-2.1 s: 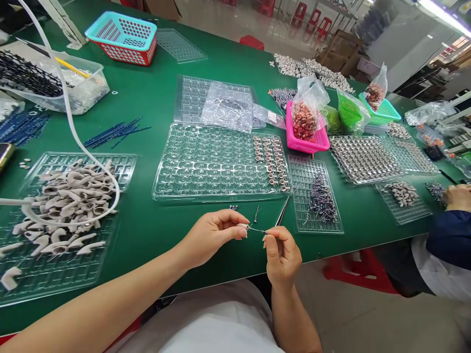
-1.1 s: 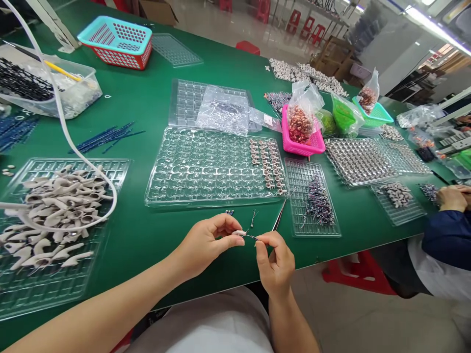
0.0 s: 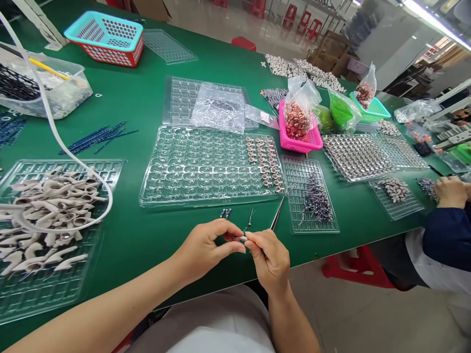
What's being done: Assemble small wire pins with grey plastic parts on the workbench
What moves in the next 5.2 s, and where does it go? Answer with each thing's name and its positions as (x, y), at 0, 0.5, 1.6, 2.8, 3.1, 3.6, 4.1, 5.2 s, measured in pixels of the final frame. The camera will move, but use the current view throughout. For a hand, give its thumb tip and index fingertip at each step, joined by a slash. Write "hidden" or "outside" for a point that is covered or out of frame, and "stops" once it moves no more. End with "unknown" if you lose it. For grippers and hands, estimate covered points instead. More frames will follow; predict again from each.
thin dark wire pin: (251, 217) (251, 217) (251, 217) (251, 217) (251, 217) (250, 217) (240, 236) (242, 239)
left hand: (244, 245)/(243, 240) (244, 247)/(243, 242) (245, 252)/(244, 234) (40, 196)/(47, 189) (216, 223)/(221, 219) (231, 229)/(238, 222) (236, 236)/(241, 239) (240, 240)/(233, 247)
right hand: (250, 244)/(246, 237) (251, 244)/(248, 242) (258, 240)/(257, 245) (255, 243)/(250, 241) (266, 233)/(261, 232) (256, 221)/(254, 226) (245, 240)/(241, 239) (250, 242)/(246, 239)

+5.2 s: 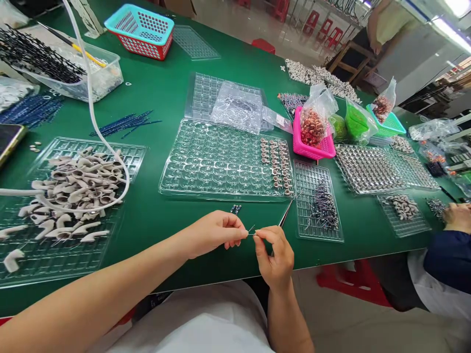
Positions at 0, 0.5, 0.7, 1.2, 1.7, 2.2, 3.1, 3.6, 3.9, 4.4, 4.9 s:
thin dark wire pin: (252, 234) (257, 233) (259, 231) (273, 226) (274, 232) (272, 232) (258, 231) stops
left hand: (252, 235)/(243, 241) (255, 231)/(248, 238) (255, 231)/(245, 238) (253, 226)/(241, 235) (274, 183)/(272, 184) (281, 184)/(278, 180) (253, 231)/(253, 223) stops
right hand: (258, 239)/(256, 235) (264, 239)/(263, 237) (266, 238)/(264, 237) (284, 237)/(280, 236) (285, 240)/(280, 239) (283, 240)/(279, 241) (271, 242)/(268, 239) stops

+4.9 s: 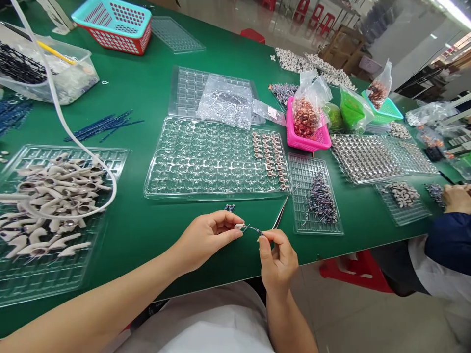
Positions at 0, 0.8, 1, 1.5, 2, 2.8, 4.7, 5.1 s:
grey plastic earbud shell: (239, 227) (242, 228) (245, 229) (246, 231) (247, 233) (246, 236) hidden hidden
left hand: (245, 231)/(244, 226) (242, 233)/(246, 226) (242, 233)/(248, 228) (241, 234)/(250, 228) (242, 236)/(251, 232) (243, 240)/(253, 236) (129, 176)/(132, 174) (271, 175)/(270, 174)
right hand: (263, 239)/(261, 239) (260, 238)/(258, 237) (258, 238)/(257, 237) (257, 238)/(254, 237) (252, 240)/(250, 234) (251, 242)/(250, 238) (254, 242)/(247, 244) (253, 242)/(248, 245)

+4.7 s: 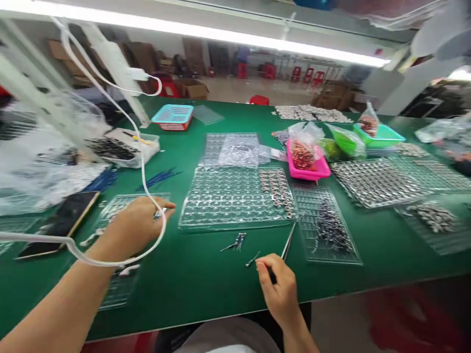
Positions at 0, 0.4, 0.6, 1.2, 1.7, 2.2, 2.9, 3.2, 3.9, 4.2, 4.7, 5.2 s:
grey plastic earbud shell: hidden hidden hidden (264, 212) (244, 241) hidden hidden hidden hidden hidden hidden hidden
left hand: (174, 211)/(176, 210) (278, 204)/(278, 204) (283, 204)/(282, 199) (263, 208)/(264, 209) (245, 243)/(248, 237) (244, 240)/(242, 241) (238, 249)/(248, 249) (248, 260)/(253, 261) (246, 265)/(245, 269) (251, 263)/(248, 270) (252, 259)/(246, 268) (253, 260)/(246, 269)
right hand: (264, 267)/(258, 269) (263, 267)/(259, 270) (262, 267)/(258, 271) (267, 267)/(261, 269) (260, 265)/(252, 263) (256, 266)/(250, 269) (258, 265)/(259, 258) (257, 262)/(261, 256) (256, 271)/(253, 263) (258, 269)/(254, 263) (259, 268)/(256, 264) (262, 268)/(259, 267)

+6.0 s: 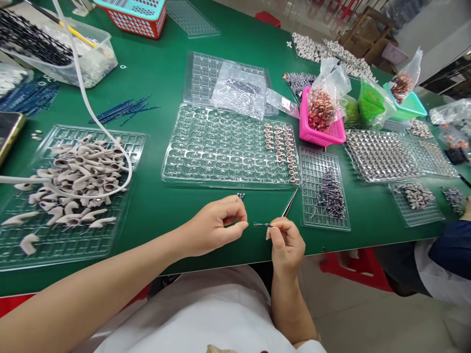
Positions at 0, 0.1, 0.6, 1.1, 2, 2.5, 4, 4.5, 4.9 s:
thin dark wire pin: (262, 225) (263, 224) (266, 219) (261, 223) (254, 223) (251, 223) hidden hidden hidden
grey plastic earbud shell: hidden hidden (240, 216) (239, 219) (241, 217) (244, 220) (254, 222) (254, 222) (258, 218)
left hand: (245, 222)/(238, 231) (243, 218)/(235, 226) (250, 221)/(256, 201) (250, 228)/(255, 201) (244, 222)/(254, 199) (243, 221)/(258, 204) (248, 222)/(255, 218) (249, 223)/(256, 223) (251, 226)/(254, 219)
right hand: (273, 228)/(271, 231) (275, 227)/(272, 231) (273, 228)/(273, 228) (264, 232)/(265, 228) (261, 231)/(260, 230) (258, 228)/(256, 229) (259, 228)/(258, 224) (258, 230)/(257, 225) (266, 225)/(263, 227)

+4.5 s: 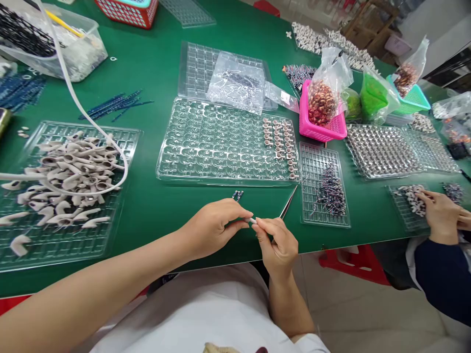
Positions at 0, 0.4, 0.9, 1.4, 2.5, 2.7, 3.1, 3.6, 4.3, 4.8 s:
grey plastic earbud shell: hidden hidden hidden hidden hidden hidden (258, 176) (230, 181) (229, 194) hidden
thin dark wire pin: hidden hidden hidden hidden hidden hidden hidden hidden (246, 216) (249, 227)
left hand: (247, 221)/(254, 221) (249, 224)/(252, 217) (234, 217)/(233, 221) outside/(4, 185) (281, 155)/(280, 150) (281, 152)/(280, 148) (263, 172)/(259, 173) (232, 186)/(236, 181) (229, 196)/(238, 198) (247, 227)/(241, 232)
right hand: (257, 228)/(256, 224) (265, 223)/(261, 225) (258, 227)/(257, 225) (258, 230)/(255, 227) (259, 229)/(253, 230) (259, 229)/(253, 231) (264, 229)/(257, 230) (246, 198)/(241, 195) (259, 222)/(254, 225) (255, 232)/(252, 229)

